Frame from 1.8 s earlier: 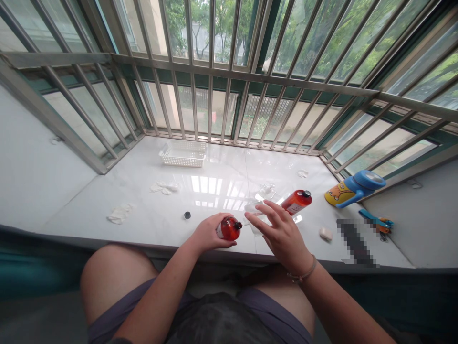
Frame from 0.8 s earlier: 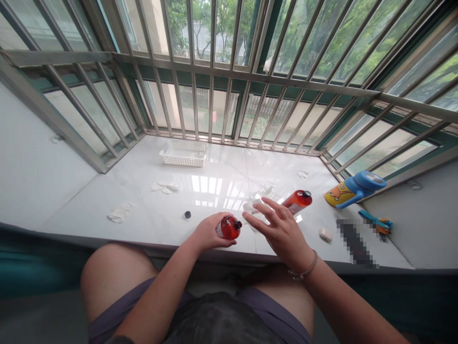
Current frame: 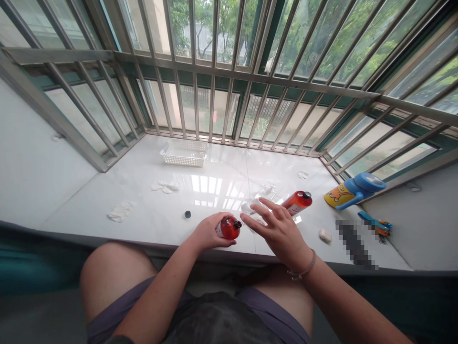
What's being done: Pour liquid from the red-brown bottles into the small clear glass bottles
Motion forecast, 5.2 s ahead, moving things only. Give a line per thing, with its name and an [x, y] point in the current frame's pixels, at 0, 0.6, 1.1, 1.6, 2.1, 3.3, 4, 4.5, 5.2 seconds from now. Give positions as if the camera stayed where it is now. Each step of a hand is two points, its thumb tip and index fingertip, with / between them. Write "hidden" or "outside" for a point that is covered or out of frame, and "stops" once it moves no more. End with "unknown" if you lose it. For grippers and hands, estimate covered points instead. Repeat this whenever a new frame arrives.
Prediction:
red-brown bottle: [228, 228] [227, 228] [227, 229] [226, 227] [226, 228] [226, 228] [225, 228] [223, 227] [222, 216]
small clear glass bottle: [250, 211] [249, 210] [248, 209] [247, 209] [246, 209] [245, 208] [243, 207] [249, 217] [265, 229]
left hand: [234, 245]/[233, 217] [234, 245]/[233, 217] [233, 245]/[232, 217] [234, 244]/[232, 217] [234, 244]/[232, 217] [234, 244]/[232, 217] [233, 244]/[232, 218] [232, 244]/[230, 217] [232, 229]/[221, 204]
right hand: [261, 222]/[242, 217] [258, 221]/[240, 217] [256, 220]/[239, 216] [257, 219]/[239, 217] [256, 219]/[238, 217] [252, 219]/[235, 218] [250, 219]/[233, 218] [251, 221]/[247, 207] [258, 232]/[269, 219]

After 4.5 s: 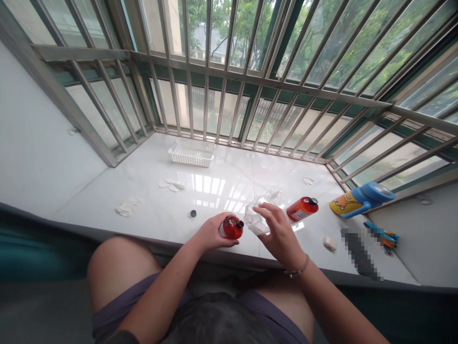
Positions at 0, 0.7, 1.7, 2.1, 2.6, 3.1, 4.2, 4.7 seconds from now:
red-brown bottle: [230, 227] [233, 216] [243, 216] stops
small clear glass bottle: [256, 220] [270, 233] [263, 235] stops
small black bottle cap: [193, 213] [193, 213] [202, 212] [217, 209] [228, 208] stops
left hand: [237, 245]/[236, 218] [238, 231]/[227, 205] [200, 216]/[202, 211] [214, 214]/[218, 207] [225, 212]/[230, 200] [231, 213]/[236, 202] [241, 217]/[229, 205] [236, 212]/[232, 207]
right hand: [258, 224]/[255, 209] [263, 236]/[274, 223] [256, 240]/[268, 227] stops

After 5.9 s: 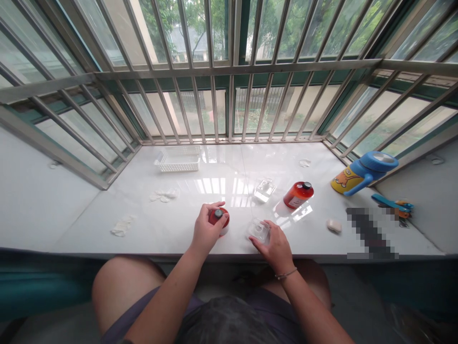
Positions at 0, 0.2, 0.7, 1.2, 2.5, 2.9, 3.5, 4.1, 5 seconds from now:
left hand: [226, 214]/[219, 211] [227, 214]/[218, 211] [223, 214]/[223, 207] [220, 217]/[223, 207] [225, 220]/[219, 209] [226, 219]/[220, 212] [225, 218]/[225, 212] [232, 227]/[222, 206] [232, 230]/[225, 210]
right hand: [251, 238]/[264, 222] [251, 238]/[263, 222] [251, 238]/[263, 222] [251, 238]/[263, 222] [251, 237]/[264, 222] [251, 237]/[264, 222] [251, 236]/[263, 220] [218, 220]/[224, 216] [221, 221]/[221, 214]

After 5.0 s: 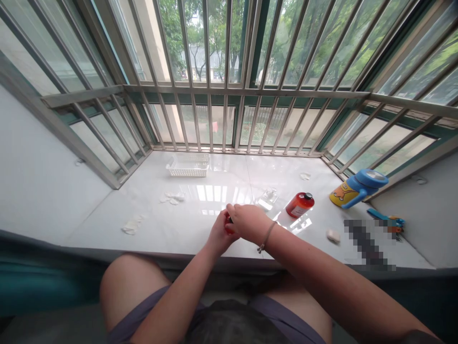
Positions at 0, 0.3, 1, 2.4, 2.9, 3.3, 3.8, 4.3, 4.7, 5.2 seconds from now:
small clear glass bottle: hidden hidden hidden [262, 235] [262, 235] [262, 235] [264, 234] [257, 243] [255, 250] [252, 255]
white tissue piece: [175, 197] [175, 197] [175, 197] [175, 197] [175, 197] [176, 194] [177, 190] [226, 222] [249, 238] [256, 245]
left hand: [240, 232]/[234, 213] [242, 233]/[234, 211] [240, 233]/[233, 210] [231, 226]/[221, 208] [232, 228]/[222, 209] [183, 203]/[188, 194] [180, 195]/[181, 186] [229, 225]/[214, 207] [253, 246]/[245, 224] [256, 283]/[250, 235]
right hand: [231, 223]/[231, 216] [232, 223]/[231, 217] [232, 222]/[236, 218] [226, 216]/[229, 217] [227, 216]/[232, 217] [255, 229]/[262, 216] [258, 235]/[266, 221] [250, 250]/[257, 226] [249, 253]/[251, 229] [246, 268]/[251, 235]

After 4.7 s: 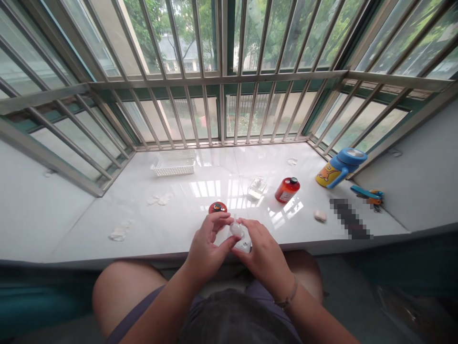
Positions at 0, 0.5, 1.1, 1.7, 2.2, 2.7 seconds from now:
small clear glass bottle: [242, 241] [238, 246] [236, 245] [237, 243] [232, 238] [227, 234]
white tissue piece: [235, 229] [244, 235] [244, 234] [243, 233] [235, 227] [230, 227]
left hand: [238, 237]/[228, 217] [244, 272]/[237, 227] [246, 261]/[233, 229] [246, 259]/[233, 229] [241, 251]/[225, 222] [236, 247]/[220, 221]
right hand: [237, 244]/[237, 221] [233, 259]/[237, 227] [244, 242]/[262, 214] [253, 238]/[263, 211] [253, 239]/[259, 212] [250, 238]/[256, 214]

